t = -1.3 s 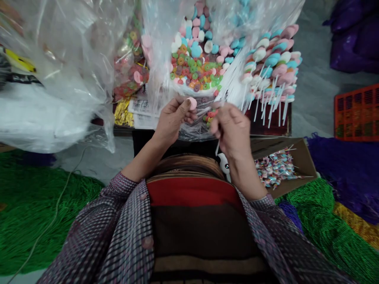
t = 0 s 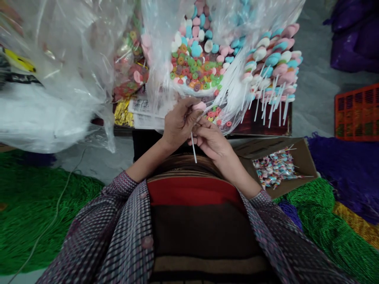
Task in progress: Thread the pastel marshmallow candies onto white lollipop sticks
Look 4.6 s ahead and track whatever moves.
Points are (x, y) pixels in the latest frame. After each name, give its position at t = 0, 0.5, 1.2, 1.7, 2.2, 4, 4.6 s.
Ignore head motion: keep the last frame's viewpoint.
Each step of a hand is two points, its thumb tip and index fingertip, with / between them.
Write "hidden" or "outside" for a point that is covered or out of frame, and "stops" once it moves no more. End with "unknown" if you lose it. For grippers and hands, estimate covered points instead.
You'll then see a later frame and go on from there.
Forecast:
white lollipop stick: (193, 144) (207, 126) (206, 135) (210, 137) (212, 116) (202, 84) (204, 123)
pink marshmallow: (200, 106) (189, 100) (193, 104) (201, 115) (211, 109) (206, 91) (201, 117)
left hand: (201, 110)/(200, 105) (190, 98)/(189, 95) (196, 107)/(191, 101) (201, 117)/(203, 112) (192, 106)/(194, 106) (187, 91)/(187, 99) (181, 87)/(182, 94)
right hand: (186, 128)/(191, 122) (202, 121)/(193, 120) (197, 122)/(189, 127) (201, 123)/(198, 133) (208, 112)/(205, 125) (204, 101)/(196, 111) (203, 122)/(207, 136)

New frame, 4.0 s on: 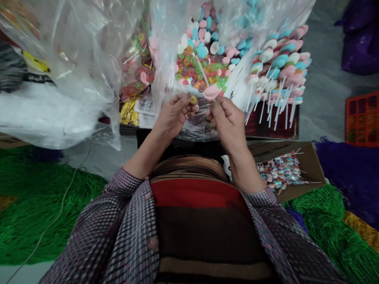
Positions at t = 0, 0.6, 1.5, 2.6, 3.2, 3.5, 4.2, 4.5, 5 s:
white lollipop stick: (207, 85) (208, 124) (221, 110) (212, 84) (188, 75) (199, 75) (228, 85) (209, 84) (233, 84)
pink marshmallow: (211, 92) (206, 118) (220, 108) (215, 90) (185, 72) (196, 72) (230, 84) (210, 89) (232, 87)
yellow gummy ring: (193, 100) (190, 96) (219, 102) (213, 85) (182, 69) (193, 68) (232, 78) (209, 84) (233, 81)
white marshmallow: hidden hidden hidden hidden hidden hidden (205, 97) (198, 103) (211, 99)
pink marshmallow: hidden hidden hidden hidden (177, 84) (171, 91) (192, 98) hidden hidden
left hand: (192, 92)/(192, 100) (186, 88)/(187, 95) (197, 90)/(197, 96) (174, 76)/(177, 80) (177, 84)/(177, 87) (174, 84)/(172, 93) (191, 90)/(191, 98) (186, 106)/(190, 103) (194, 107)/(194, 108)
right hand: (209, 102)/(201, 112) (208, 123)/(211, 138) (217, 109)/(212, 122) (208, 90)/(208, 102) (190, 78)/(189, 77) (195, 76)/(193, 81) (207, 90)/(207, 99) (201, 97)/(203, 104) (215, 91)/(213, 98)

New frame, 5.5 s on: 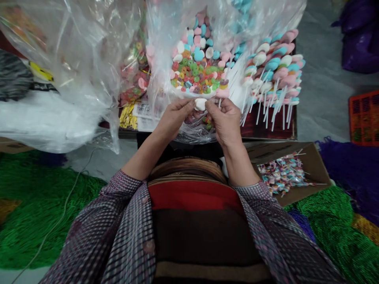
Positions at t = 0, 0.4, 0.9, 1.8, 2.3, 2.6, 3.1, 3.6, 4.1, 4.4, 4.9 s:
white lollipop stick: (222, 91) (214, 85) (206, 123) (207, 125) (209, 127) (214, 123) (209, 100) (186, 104) (209, 90) stops
pink marshmallow: (222, 93) (213, 96) (208, 125) (208, 128) (209, 126) (215, 123) (212, 106) (188, 106) (210, 97) (209, 102) (209, 103)
yellow gummy ring: (223, 87) (213, 89) (205, 120) (206, 123) (206, 121) (213, 120) (210, 101) (185, 104) (209, 91) (209, 97) (210, 97)
white marshmallow: (199, 106) (196, 107) (193, 101) (192, 102) (201, 113) (212, 118) (208, 95) (181, 100) (208, 85) (208, 88) (209, 89)
white marshmallow: (201, 103) (196, 105) (192, 98) (192, 99) (200, 110) (211, 114) (206, 91) (178, 98) (207, 80) (209, 83) (210, 84)
left hand: (197, 98)/(201, 105) (198, 101)/(201, 105) (194, 99)/(197, 96) (192, 106)/(194, 94) (199, 116)/(204, 107) (203, 125)/(215, 112) (185, 105)/(184, 106) (185, 113)/(183, 114) (189, 110)/(184, 111) (193, 105)/(192, 110) (194, 104)/(190, 105)
right hand: (206, 96)/(204, 102) (206, 98)/(201, 106) (208, 132)/(206, 142) (209, 134)/(206, 144) (206, 129)/(203, 141) (211, 123)/(208, 134) (202, 106)/(202, 115) (187, 111)/(187, 110) (195, 103)/(194, 106) (194, 106)/(193, 102) (205, 109)/(196, 108)

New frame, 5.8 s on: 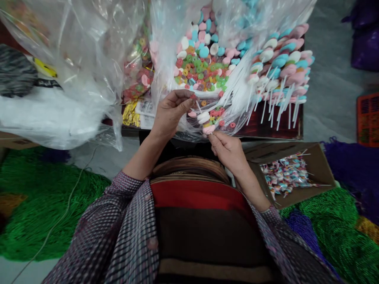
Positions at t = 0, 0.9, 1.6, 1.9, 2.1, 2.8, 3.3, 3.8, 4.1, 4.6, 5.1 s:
white lollipop stick: (207, 125) (209, 121) (211, 73) (185, 74) (179, 79) (219, 65) (206, 81) (204, 86) (205, 87) (210, 94) (201, 121)
pink marshmallow: (208, 129) (211, 124) (212, 79) (188, 78) (182, 81) (219, 73) (207, 88) (204, 94) (206, 94) (211, 102) (204, 125)
yellow gummy ring: (207, 125) (209, 120) (211, 73) (185, 74) (178, 78) (219, 64) (206, 81) (204, 87) (205, 88) (210, 95) (201, 121)
white marshmallow: (204, 119) (208, 116) (209, 67) (181, 70) (174, 74) (220, 54) (204, 74) (202, 80) (204, 80) (209, 87) (198, 115)
white marshmallow: (203, 116) (207, 113) (208, 62) (178, 66) (171, 72) (220, 48) (204, 68) (201, 74) (202, 76) (208, 82) (197, 112)
pink marshmallow: (192, 114) (192, 114) (192, 114) (189, 113) (188, 112) (183, 93) (188, 95) (192, 98) (194, 101) (188, 98) (188, 93)
red gummy ring: (194, 97) (205, 108) (206, 54) (173, 61) (166, 68) (220, 37) (203, 57) (200, 66) (201, 67) (207, 73) (194, 106)
white marshmallow: hidden hidden hidden hidden hidden (199, 84) (192, 94) (193, 97) (195, 99) (189, 96) (187, 91)
left hand: (195, 96)/(191, 96) (205, 105)/(203, 107) (192, 117)/(192, 117) (188, 114)/(187, 116) (190, 114)/(186, 116) (183, 86)/(182, 94) (194, 98)/(189, 89) (190, 94)/(192, 99) (194, 101)/(194, 99) (189, 92)/(186, 97) (188, 91)/(186, 89)
right hand: (207, 133)/(207, 146) (207, 126)/(206, 140) (202, 80)/(203, 96) (183, 78)/(184, 86) (176, 81)/(181, 87) (201, 77)/(200, 86) (195, 88)/(194, 103) (194, 95)/(193, 109) (193, 97)/(195, 107) (208, 104)/(201, 118) (202, 128)/(206, 144)

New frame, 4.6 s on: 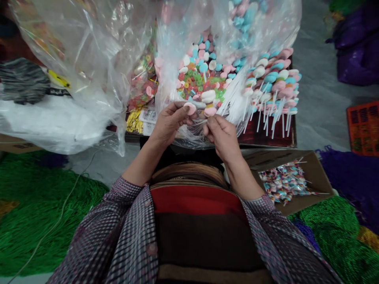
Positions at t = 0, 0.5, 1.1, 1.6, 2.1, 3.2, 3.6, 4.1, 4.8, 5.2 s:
white lollipop stick: (210, 105) (202, 129) (204, 130) (194, 128) (198, 128) hidden hidden hidden hidden hidden
pink marshmallow: (210, 112) (204, 133) (206, 134) (196, 131) (199, 131) hidden hidden hidden hidden hidden
yellow gummy ring: (210, 106) (202, 129) (204, 129) (193, 127) (196, 128) hidden hidden hidden hidden hidden
white marshmallow: (208, 99) (199, 124) (201, 125) (190, 123) (195, 123) hidden hidden hidden hidden hidden
white marshmallow: (208, 95) (198, 121) (200, 122) (189, 120) (193, 120) hidden hidden hidden hidden hidden
red gummy ring: (207, 87) (195, 115) (197, 117) (186, 116) (191, 117) hidden hidden hidden hidden hidden
left hand: (190, 103)/(188, 107) (189, 102)/(188, 100) (193, 113)/(192, 106) (180, 93)/(185, 95) (191, 92)/(193, 108) (185, 106)/(185, 103) (185, 108)/(184, 105) (186, 108)/(185, 107) (196, 111)/(197, 112) (206, 112)/(201, 119)
right hand: (208, 114)/(201, 126) (202, 136)/(206, 150) (204, 136)/(199, 148) (198, 133)/(199, 136) (201, 129)/(196, 140) (261, 71)/(258, 66) (243, 86)/(236, 88) (221, 105)/(219, 108) (208, 116)/(198, 116) (207, 128)/(201, 132)

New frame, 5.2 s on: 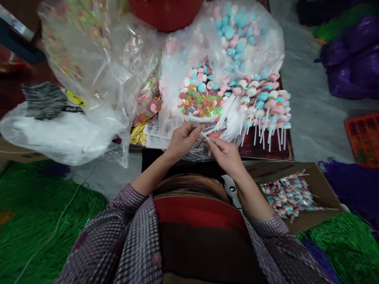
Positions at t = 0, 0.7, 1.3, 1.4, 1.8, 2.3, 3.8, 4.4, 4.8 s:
white lollipop stick: (207, 138) (220, 138) (219, 137) (219, 137) (217, 138) (222, 136) (208, 143) (211, 148) (210, 158)
blue and white marshmallow: hidden hidden hidden hidden hidden (187, 78) (198, 124) (200, 129) (201, 132)
left hand: (204, 127)/(200, 133) (189, 92)/(194, 92) (191, 82)/(195, 76) (183, 72)/(188, 63) (181, 81)/(185, 80) (186, 83)/(184, 76) (199, 123)/(197, 122) (201, 131)/(199, 126) (198, 134)/(198, 129)
right hand: (206, 142)/(201, 145) (217, 136)/(211, 138) (217, 137)/(209, 140) (218, 138)/(209, 141) (216, 140)/(208, 143) (220, 135)/(213, 139) (205, 143)/(195, 143) (205, 143)/(198, 150) (201, 143)/(194, 147)

